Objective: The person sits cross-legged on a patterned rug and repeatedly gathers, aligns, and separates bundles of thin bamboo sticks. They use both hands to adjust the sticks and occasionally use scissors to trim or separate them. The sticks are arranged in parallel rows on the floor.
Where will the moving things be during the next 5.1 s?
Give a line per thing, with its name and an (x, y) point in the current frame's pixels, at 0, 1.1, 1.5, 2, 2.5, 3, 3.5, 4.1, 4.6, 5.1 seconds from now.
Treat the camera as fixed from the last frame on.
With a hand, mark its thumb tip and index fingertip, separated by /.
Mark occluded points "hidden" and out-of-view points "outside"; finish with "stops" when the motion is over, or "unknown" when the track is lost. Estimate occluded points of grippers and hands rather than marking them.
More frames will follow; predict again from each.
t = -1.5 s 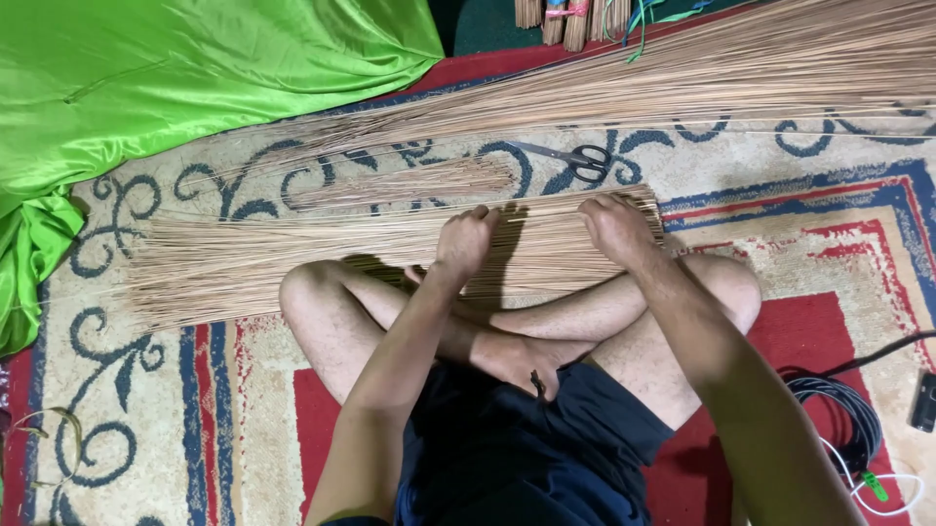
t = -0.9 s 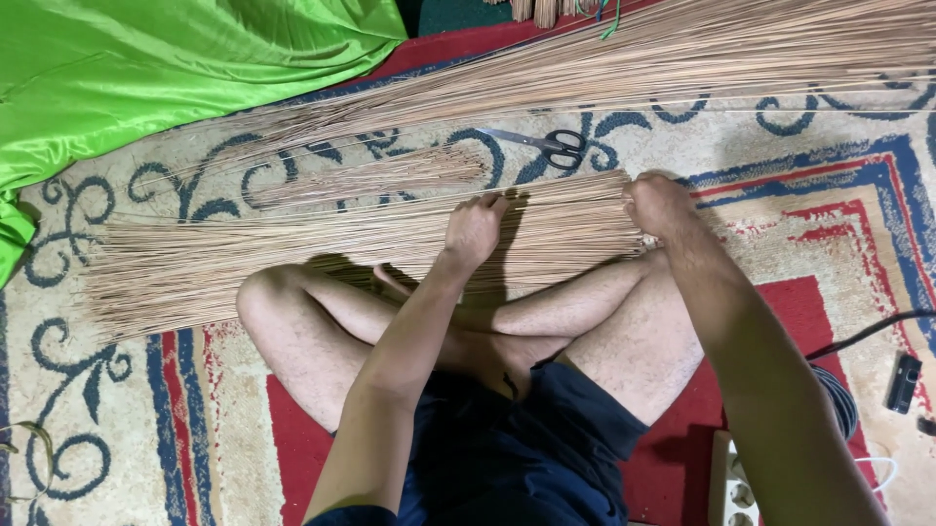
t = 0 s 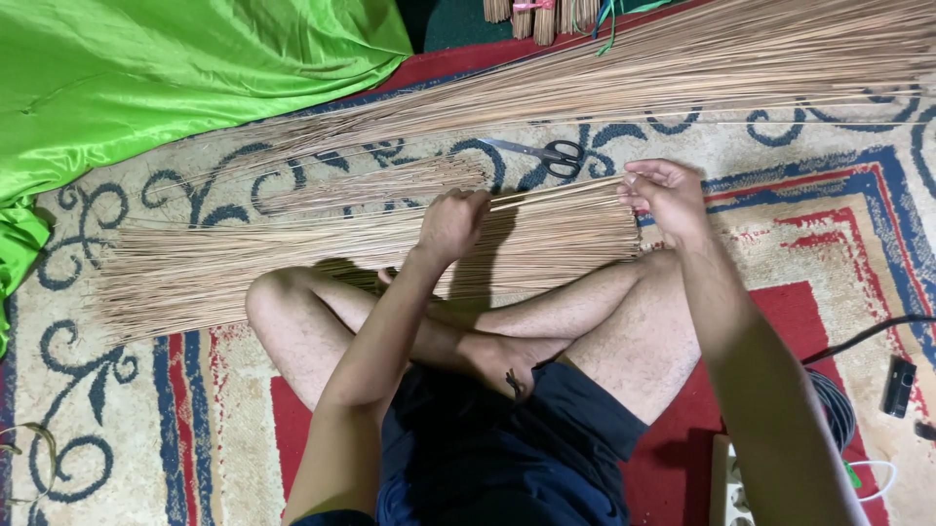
few thin bamboo sticks: (377, 222) (362, 226) (362, 225) (372, 218) (428, 226) (500, 219) (533, 224) (560, 228) (593, 236) (604, 224)
left hand: (483, 212)/(482, 211) (482, 210)/(479, 219) (482, 209)/(486, 215) (498, 234)/(505, 236) (453, 237)/(464, 236) (444, 233)/(449, 232) (469, 237)/(478, 234) (469, 238)/(475, 239) (466, 240)/(473, 243) (453, 224)/(448, 211)
right hand: (630, 177)/(631, 168) (623, 184)/(637, 172) (626, 185)/(641, 174) (530, 234)/(529, 236) (567, 229)/(567, 229) (566, 231)/(564, 233) (523, 233)/(513, 228) (519, 239)/(514, 235) (527, 248)/(530, 247) (502, 215)/(503, 226)

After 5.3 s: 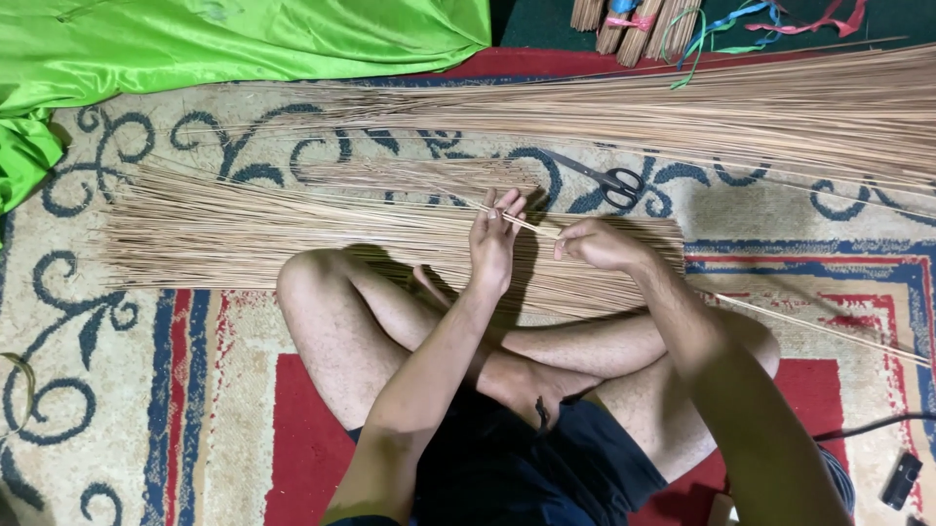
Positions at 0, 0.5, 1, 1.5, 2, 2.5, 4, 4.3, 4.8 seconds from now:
black-handled scissors: (601, 178) (601, 178) (603, 173) (544, 164) (508, 159) (509, 158) (597, 170) (587, 168) (588, 175)
few thin bamboo sticks: (665, 276) (637, 265) (619, 265) (604, 266) (592, 265) (591, 265) (629, 269) (639, 277) (636, 255)
left hand: (491, 212)/(490, 190) (472, 199)/(473, 183) (476, 193)/(474, 175) (480, 195)/(478, 176) (485, 193)/(486, 174) (487, 194)/(487, 174) (479, 198)/(480, 183) (479, 199)/(479, 186) (413, 184)/(412, 169)
right hand: (567, 247)/(567, 260) (579, 201)/(575, 195) (615, 203)/(624, 196) (548, 186)/(567, 177) (511, 174)/(532, 168) (512, 181)/(536, 162) (608, 183)/(612, 170) (590, 184)/(596, 179) (566, 235)/(564, 246)

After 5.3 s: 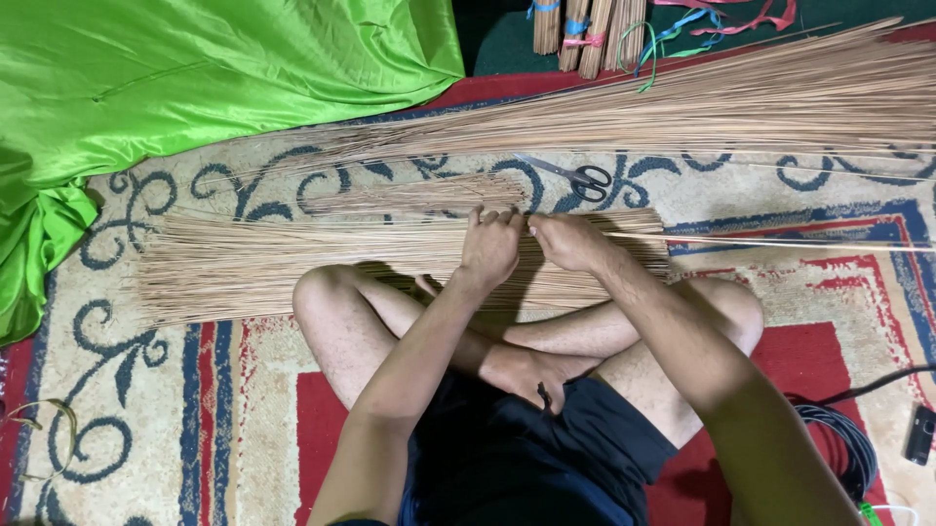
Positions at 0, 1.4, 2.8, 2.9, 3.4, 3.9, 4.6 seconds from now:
few thin bamboo sticks: (702, 240) (467, 237) hidden hidden hidden hidden hidden
left hand: (511, 238)/(521, 224) (517, 259)/(526, 250) (501, 241)/(498, 238) (500, 242)/(498, 238) (510, 244)/(507, 219) (498, 252)/(493, 223) (489, 226)/(485, 205)
right hand: (537, 241)/(534, 242) (546, 252)/(543, 248) (609, 236)/(609, 231) (608, 236)/(607, 232) (635, 212)/(669, 210) (586, 288)/(598, 289) (632, 315)/(643, 312)

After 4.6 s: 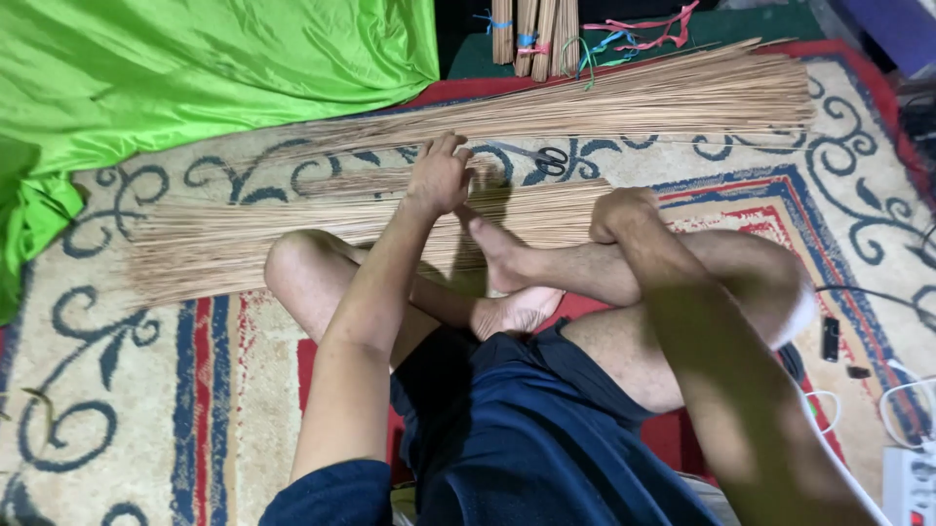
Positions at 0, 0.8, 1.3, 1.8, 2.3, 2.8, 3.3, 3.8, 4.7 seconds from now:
left hand: (476, 172)/(471, 157) (473, 165)/(474, 157) (457, 191)/(459, 146) (432, 191)/(437, 154) (427, 185)/(425, 155) (427, 178)/(420, 151) (416, 155)/(418, 141) (423, 140)/(422, 139) (434, 204)/(434, 205)
right hand: (605, 229)/(614, 229) (540, 128)/(544, 139) (475, 173)/(474, 163) (457, 178)/(453, 154) (456, 171)/(456, 146) (446, 175)/(451, 145) (467, 140)/(465, 131) (486, 127)/(483, 116) (503, 186)/(506, 184)

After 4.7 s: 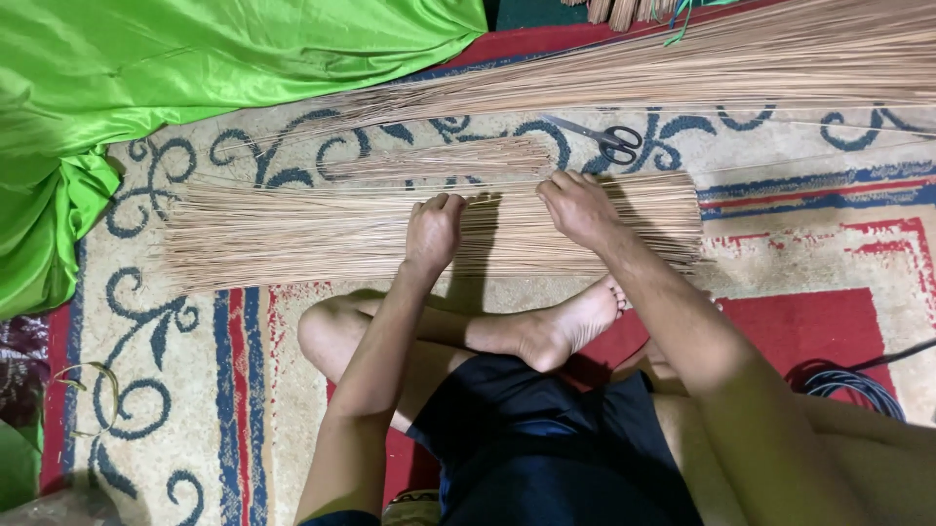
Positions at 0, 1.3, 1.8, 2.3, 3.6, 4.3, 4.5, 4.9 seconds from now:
left hand: (461, 210)/(461, 210) (500, 336)/(494, 336) (506, 216)/(506, 210) (487, 216)/(490, 213) (562, 206)/(559, 205) (592, 206)/(590, 204) (582, 209)/(585, 210) (584, 218)/(592, 218)
right hand: (541, 197)/(544, 195) (536, 198)/(540, 200) (528, 213)/(533, 212) (570, 207)/(571, 205) (640, 200)/(642, 193) (705, 217)/(699, 211) (700, 223)/(693, 212) (699, 222)/(695, 217)

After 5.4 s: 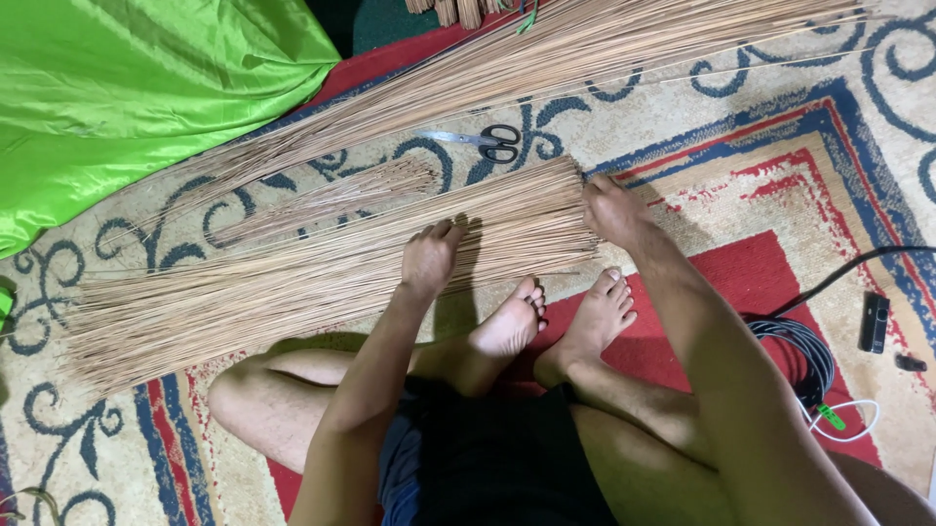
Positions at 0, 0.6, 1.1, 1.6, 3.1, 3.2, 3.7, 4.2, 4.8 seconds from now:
thin bamboo stick: hidden (341, 236) (339, 249) (340, 244) (397, 215) (399, 218) (359, 245) hidden hidden
left hand: (454, 240)/(461, 238) (448, 221)/(451, 218) (452, 223)/(457, 224) (458, 215)/(464, 222) (427, 228)/(438, 227) (430, 227)/(442, 228) (419, 240)/(423, 236) (396, 265)/(397, 265) (385, 270)/(386, 271)
right hand: (587, 212)/(589, 201) (590, 172)/(587, 159) (588, 165)/(595, 146) (586, 161)/(602, 142) (541, 206)/(541, 209) (545, 205)/(543, 208) (518, 220)/(515, 215) (491, 230)/(492, 227) (475, 237)/(479, 236)

